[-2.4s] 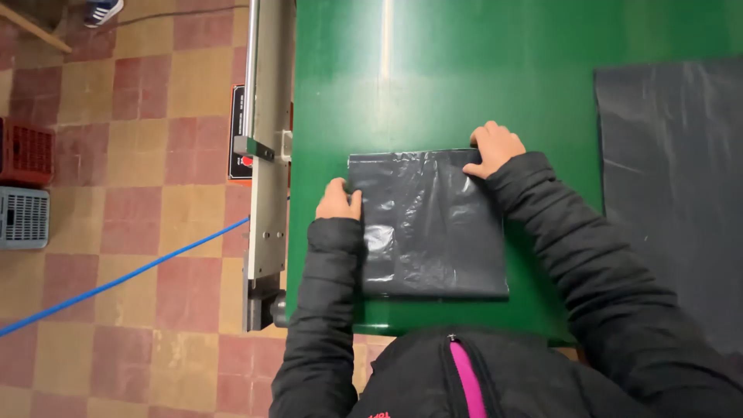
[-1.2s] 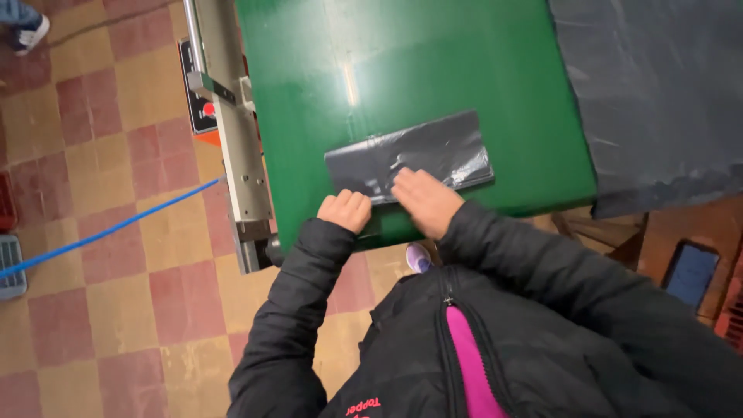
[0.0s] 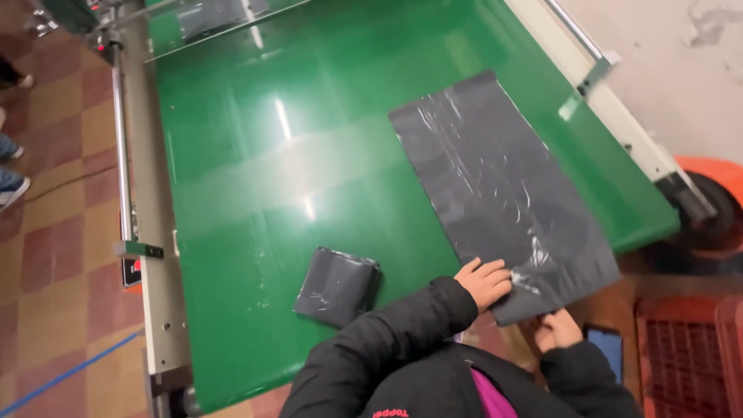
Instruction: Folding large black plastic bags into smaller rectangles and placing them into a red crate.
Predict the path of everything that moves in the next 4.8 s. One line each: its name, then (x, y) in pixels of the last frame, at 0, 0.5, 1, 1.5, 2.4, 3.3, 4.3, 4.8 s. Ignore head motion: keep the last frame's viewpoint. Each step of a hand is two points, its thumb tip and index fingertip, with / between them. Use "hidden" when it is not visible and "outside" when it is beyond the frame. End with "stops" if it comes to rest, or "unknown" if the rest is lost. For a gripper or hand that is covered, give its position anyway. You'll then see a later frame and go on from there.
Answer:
black plastic bag: (338, 287) (338, 287) (338, 287) (338, 287) (338, 287) (338, 287) (331, 268) (724, 379)
black plastic bag: (505, 197) (465, 175) (429, 149) (419, 141) (484, 192) (351, 236) (327, 265) (725, 381)
left hand: (498, 287)/(506, 277) (423, 211)/(419, 205) (375, 142)/(368, 142) (347, 159)/(383, 161) (454, 190)/(453, 210) (346, 233)/(330, 229) (318, 269)/(313, 248) (308, 269)/(307, 283)
right hand: (538, 316)/(538, 284) (563, 207)/(563, 195) (459, 117)/(468, 89) (453, 134)/(448, 125) (475, 247)/(472, 243) (389, 241)/(391, 213) (356, 275)/(357, 255) (694, 324)/(707, 335)

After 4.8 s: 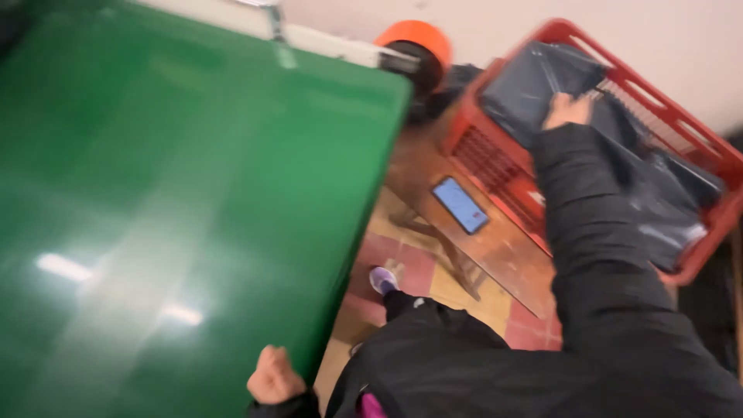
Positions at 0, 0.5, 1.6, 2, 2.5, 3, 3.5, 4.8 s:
black plastic bag: hidden outside (226, 323) (260, 358) (277, 344) (278, 353) (285, 346) (281, 301)
left hand: (272, 352)/(285, 361) (331, 374)/(330, 383) outside outside (172, 400)/(167, 411) (163, 408)/(159, 416) (188, 415)/(207, 387) (295, 382)/(284, 382)
right hand: (563, 103)/(575, 103) (399, 196)/(397, 169) (358, 329)/(326, 330) (356, 326)/(346, 325) (224, 292)/(221, 286) (226, 304)/(213, 288) (233, 316)/(222, 310) (304, 352)/(266, 337)

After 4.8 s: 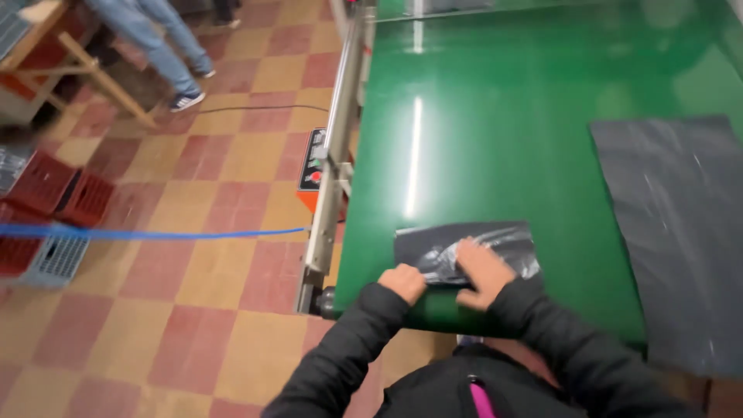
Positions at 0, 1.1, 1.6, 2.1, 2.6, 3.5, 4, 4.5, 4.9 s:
black plastic bag: (464, 252) (470, 290) (434, 292) (434, 292) (434, 292) (434, 292) (434, 292) (434, 292) (476, 305)
black plastic bag: (679, 238) (692, 272) (701, 272) (619, 205) (611, 201) (672, 264) (648, 276) (729, 322) (645, 315)
left hand: (427, 294)/(421, 285) (566, 371)/(571, 324) (659, 366)/(682, 362) (555, 175)/(544, 174) (575, 188)/(563, 174) (597, 307)/(588, 266) (601, 268)/(604, 285) (686, 306)/(674, 293) (479, 289)/(462, 279)
right hand: (464, 292)/(461, 254) (645, 409)/(636, 399) outside (680, 180)/(685, 169) (627, 163)/(635, 143) (613, 310)/(608, 275) (652, 317)/(650, 317) outside (697, 312)/(691, 305)

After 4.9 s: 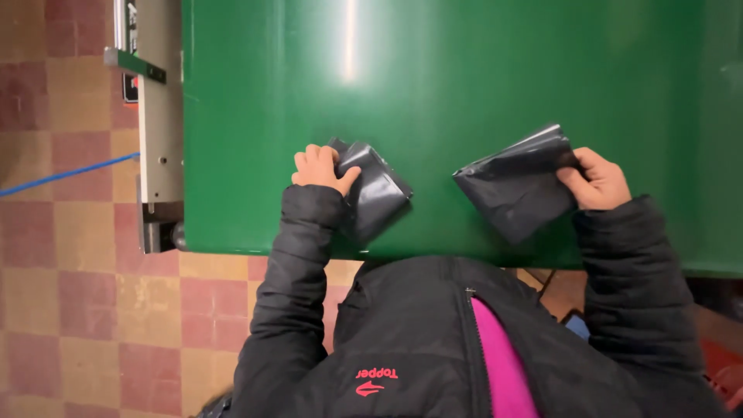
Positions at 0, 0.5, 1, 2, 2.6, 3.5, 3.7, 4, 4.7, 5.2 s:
black plastic bag: (371, 192) (360, 175) (413, 206) outside outside hidden hidden hidden hidden hidden
black plastic bag: (519, 182) (375, 198) (419, 213) outside outside hidden hidden hidden hidden hidden
black plastic bag: hidden hidden hidden outside outside (290, 167) (285, 170) (272, 195) (316, 157) (320, 146)
left hand: (357, 170)/(337, 160) (347, 174)/(330, 167) (406, 180)/(400, 167) outside/(716, 408) outside (307, 267)/(291, 238) (272, 267)/(260, 238) (256, 284)/(252, 275) (267, 98)/(261, 94) (271, 116)/(295, 121)
right hand: (560, 172)/(557, 166) (391, 175)/(391, 170) (440, 197)/(444, 187) outside outside (385, 258)/(363, 242) (372, 264)/(355, 252) (408, 274)/(405, 267) (358, 108)/(362, 91) (354, 107)/(350, 94)

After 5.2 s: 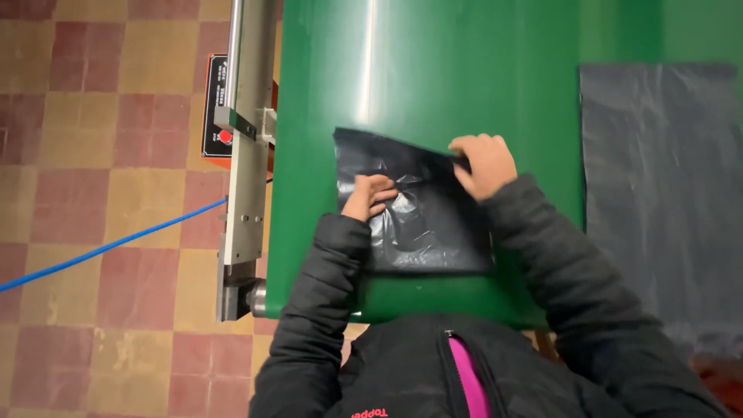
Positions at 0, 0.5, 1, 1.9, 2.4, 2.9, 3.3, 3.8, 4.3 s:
black plastic bag: (416, 207) (418, 232) (459, 230) (393, 223) stops
black plastic bag: (664, 197) (664, 197) (664, 197) (698, 193) (666, 196) (607, 144) (598, 144) (602, 208) (640, 239)
left hand: (362, 175)/(381, 174) (364, 261)/(349, 225) (429, 224)/(427, 242) (645, 299)/(664, 294) (602, 192)/(596, 193) (540, 96)/(522, 87) (571, 115)/(551, 88) (512, 178)/(509, 163) (604, 286)/(596, 273)
right hand: (457, 168)/(455, 155) (471, 262)/(462, 253) (453, 281)/(443, 269) (649, 317)/(664, 290) outside (669, 71)/(702, 25) (653, 78)/(663, 58) (674, 249)/(668, 239) (590, 287)/(584, 261)

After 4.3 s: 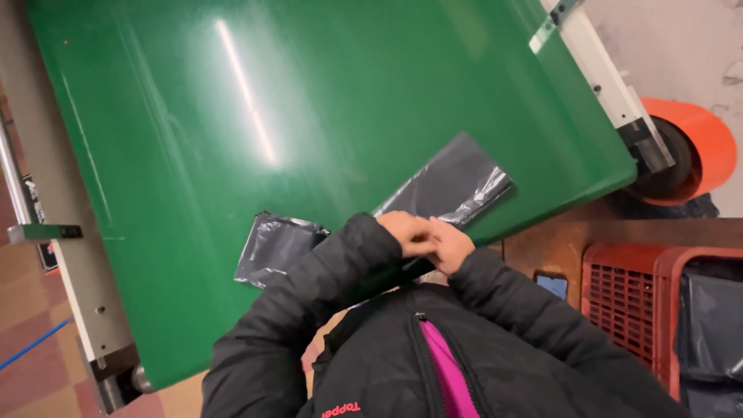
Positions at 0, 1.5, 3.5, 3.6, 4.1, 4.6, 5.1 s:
black plastic bag: (276, 247) (330, 241) hidden hidden hidden hidden hidden
black plastic bag: (447, 192) (321, 266) hidden hidden hidden hidden hidden
black plastic bag: hidden hidden (178, 231) (178, 231) (191, 269) (205, 273) (214, 267)
left hand: (430, 239)/(425, 232) (309, 247)/(285, 235) (298, 353)/(286, 326) (268, 362)/(256, 328) (182, 415)/(176, 399) (65, 283)/(70, 277) (112, 244)/(101, 241)
right hand: (431, 247)/(415, 225) (351, 250)/(363, 222) unknown

